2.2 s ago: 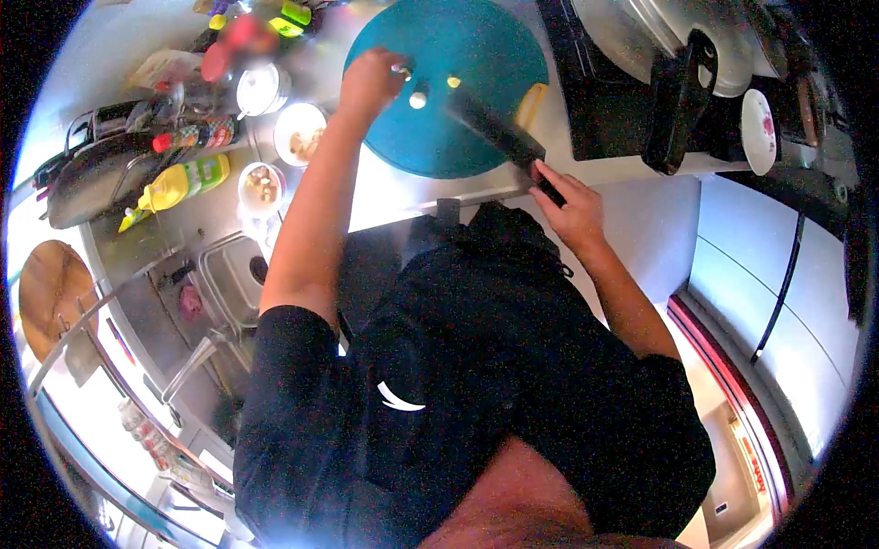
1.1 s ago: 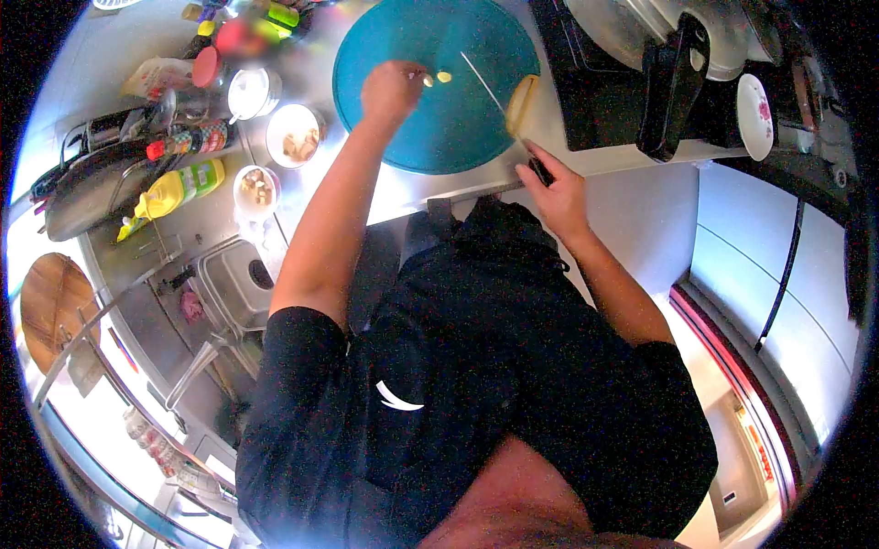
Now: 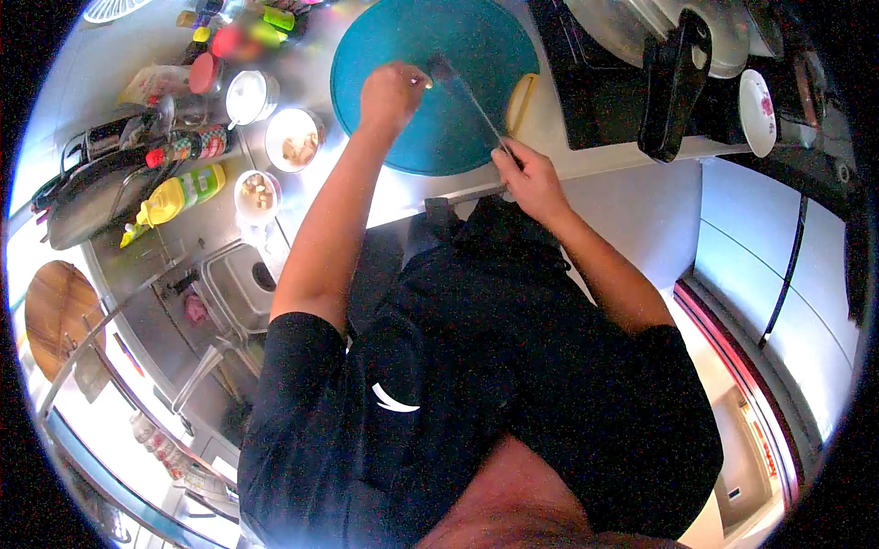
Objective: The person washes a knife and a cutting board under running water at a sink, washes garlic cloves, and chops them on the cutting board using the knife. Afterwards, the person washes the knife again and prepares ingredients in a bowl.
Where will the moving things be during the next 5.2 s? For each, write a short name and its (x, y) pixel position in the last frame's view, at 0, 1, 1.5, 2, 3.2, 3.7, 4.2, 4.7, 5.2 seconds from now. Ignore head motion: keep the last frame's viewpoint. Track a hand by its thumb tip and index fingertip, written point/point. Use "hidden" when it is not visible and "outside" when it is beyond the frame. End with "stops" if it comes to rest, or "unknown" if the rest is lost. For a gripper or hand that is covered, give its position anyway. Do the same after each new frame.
steel cleaver with black handle: (475, 107) (467, 102) (460, 100) (467, 102) (464, 98) (459, 100) (460, 99) (456, 90) (446, 96)
left hand: (417, 83)/(423, 83) (418, 82)/(421, 82) (417, 85)/(420, 83) (417, 85)/(420, 82) (416, 84)/(419, 82) (417, 84)/(421, 82) (419, 86)/(421, 83) (410, 85)/(405, 85) (259, 200)/(256, 198)
right hand: (495, 156)/(494, 147) (488, 151)/(491, 140) (477, 145)/(483, 138) (488, 148)/(490, 140) (483, 146)/(486, 139) (478, 143)/(482, 137) (479, 138)/(484, 124) (482, 137)/(489, 126) (469, 146)/(473, 124)

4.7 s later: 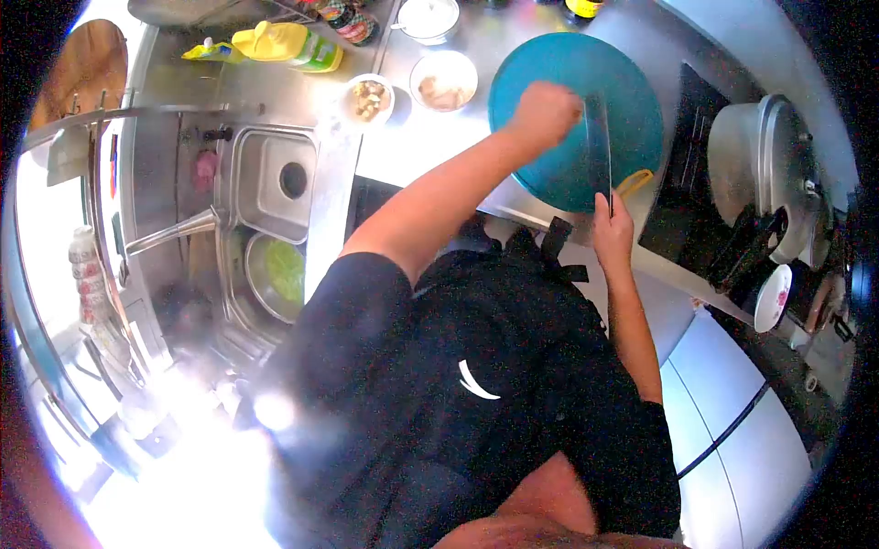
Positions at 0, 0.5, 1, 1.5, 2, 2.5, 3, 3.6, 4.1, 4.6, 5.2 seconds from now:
steel cleaver with black handle: (600, 148) (599, 149) (595, 161) (602, 166) (598, 172) (619, 186) (601, 174) (546, 122) (608, 131) (653, 187) (645, 174)
small yellow ginger piece: hidden hidden (589, 125) (589, 125) (589, 125) (586, 125) (585, 130) (510, 74) (444, 85) stops
small yellow ginger piece: hidden hidden hidden hidden (597, 137) (595, 139) (596, 139) (523, 82) hidden hidden hidden
left hand: (573, 118)/(567, 115) (373, 108)/(368, 104) (569, 127)/(578, 121) (594, 122)/(598, 118) (586, 102)/(589, 99) (590, 132)/(595, 122) (590, 140)/(594, 128) (518, 88)/(516, 71) (522, 115)/(522, 116) (579, 127)/(578, 129) (542, 88)/(536, 83)
right hand: (598, 195)/(601, 190) (593, 197)/(600, 182) (606, 219)/(617, 193) (611, 216)/(618, 192) (612, 232)/(619, 208) (609, 230)/(600, 236) (590, 221)/(582, 229) (556, 182)/(552, 190) (602, 192)/(600, 199) (635, 238)/(631, 243) (632, 229)/(625, 237)

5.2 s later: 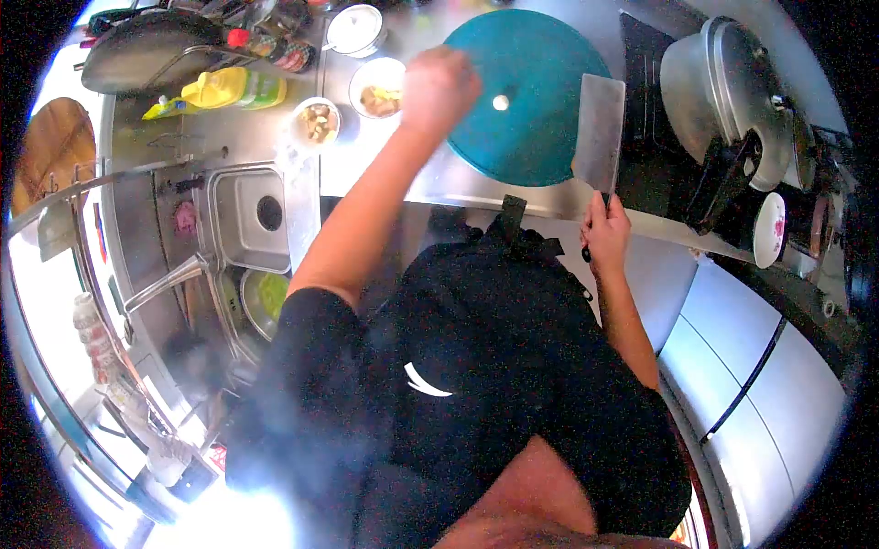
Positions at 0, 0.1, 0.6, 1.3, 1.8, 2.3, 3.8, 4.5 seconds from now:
steel cleaver with black handle: (599, 135) (588, 129) (575, 119) (561, 131) (552, 132) (549, 130) stops
left hand: (470, 74)/(463, 70) (418, 79)/(415, 77) (467, 105)/(463, 97) (517, 108)/(517, 93) (518, 107)/(512, 100) (518, 105)/(514, 101) (517, 106)/(514, 102) (511, 106)/(511, 103)
right hand: (596, 193)/(592, 204) (589, 187)/(586, 195) (577, 177)/(573, 184) (569, 181)/(569, 184) (564, 180)/(565, 170) (563, 174)/(566, 176) (564, 171)/(569, 171) (566, 170)/(571, 170)

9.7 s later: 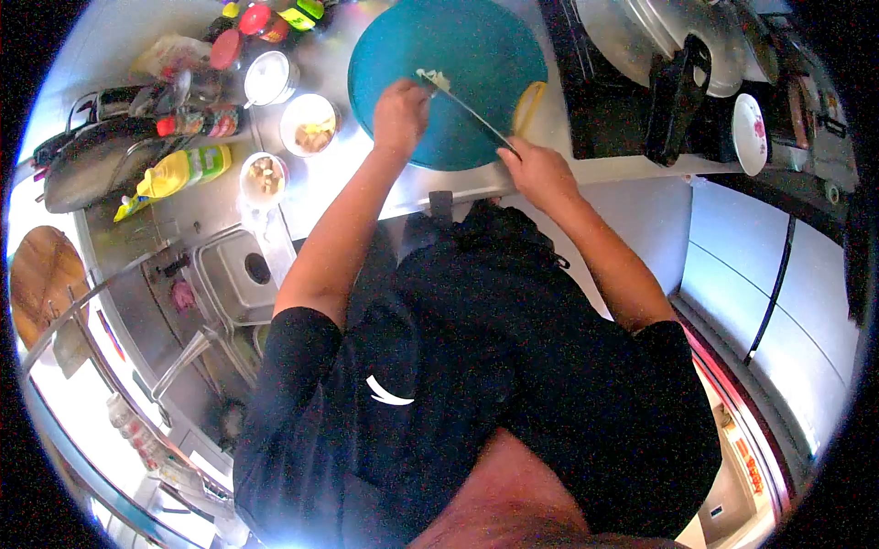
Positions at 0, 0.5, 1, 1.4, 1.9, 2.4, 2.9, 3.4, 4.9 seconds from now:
steel cleaver with black handle: (470, 113) (468, 111) (478, 119) (480, 119) (478, 125) (507, 106) (471, 111) (452, 112) (343, 108)
peeled white garlic clove: (434, 81) (435, 80) (435, 82) (435, 82) (429, 81) (433, 83) (440, 83) hidden (315, 120)
left hand: (427, 99)/(427, 95) (424, 100)/(422, 101) (422, 92)/(421, 90) (418, 87)/(415, 80) (441, 92)/(443, 84) (416, 81)/(419, 67) (432, 82)/(428, 63) (429, 79)/(423, 63) (300, 133)/(295, 122)
right hand: (503, 152)/(511, 147) (504, 151)/(511, 144) (509, 155)/(516, 140) (530, 166)/(533, 139) (529, 168)/(527, 141) (527, 159)/(527, 173) (480, 159)/(482, 173) (455, 163)/(461, 173) (379, 149)/(391, 157)

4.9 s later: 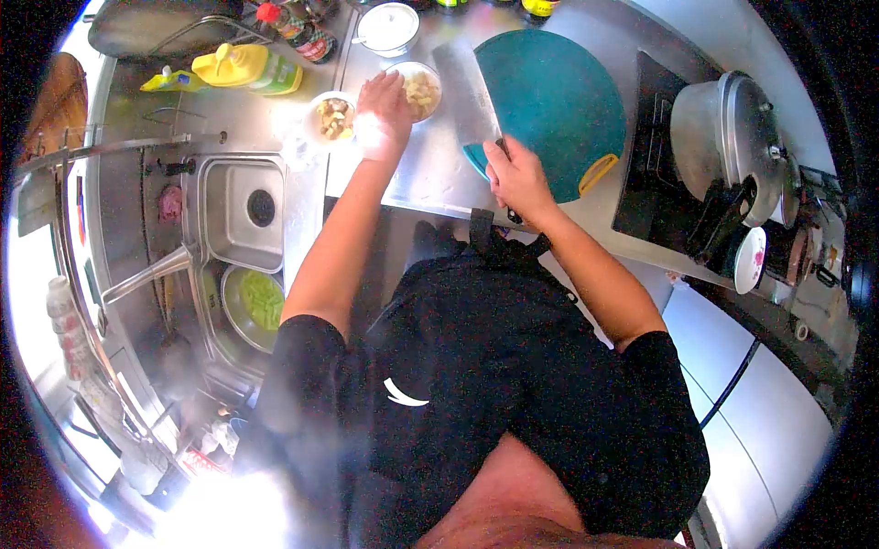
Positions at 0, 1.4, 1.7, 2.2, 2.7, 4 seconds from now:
steel cleaver with black handle: (468, 96) (237, 280) (212, 276) (206, 264) (205, 249) (197, 238)
left hand: (401, 95)/(401, 82) (200, 293)/(193, 291) (187, 247)/(176, 248) (191, 252)/(187, 247) (223, 253)/(212, 237) (222, 265)/(230, 260)
right hand: (486, 150)/(488, 161) (287, 276)/(265, 269) (242, 271)/(230, 265) (229, 257)/(220, 251) (219, 242)/(225, 247) (235, 251)/(219, 234)

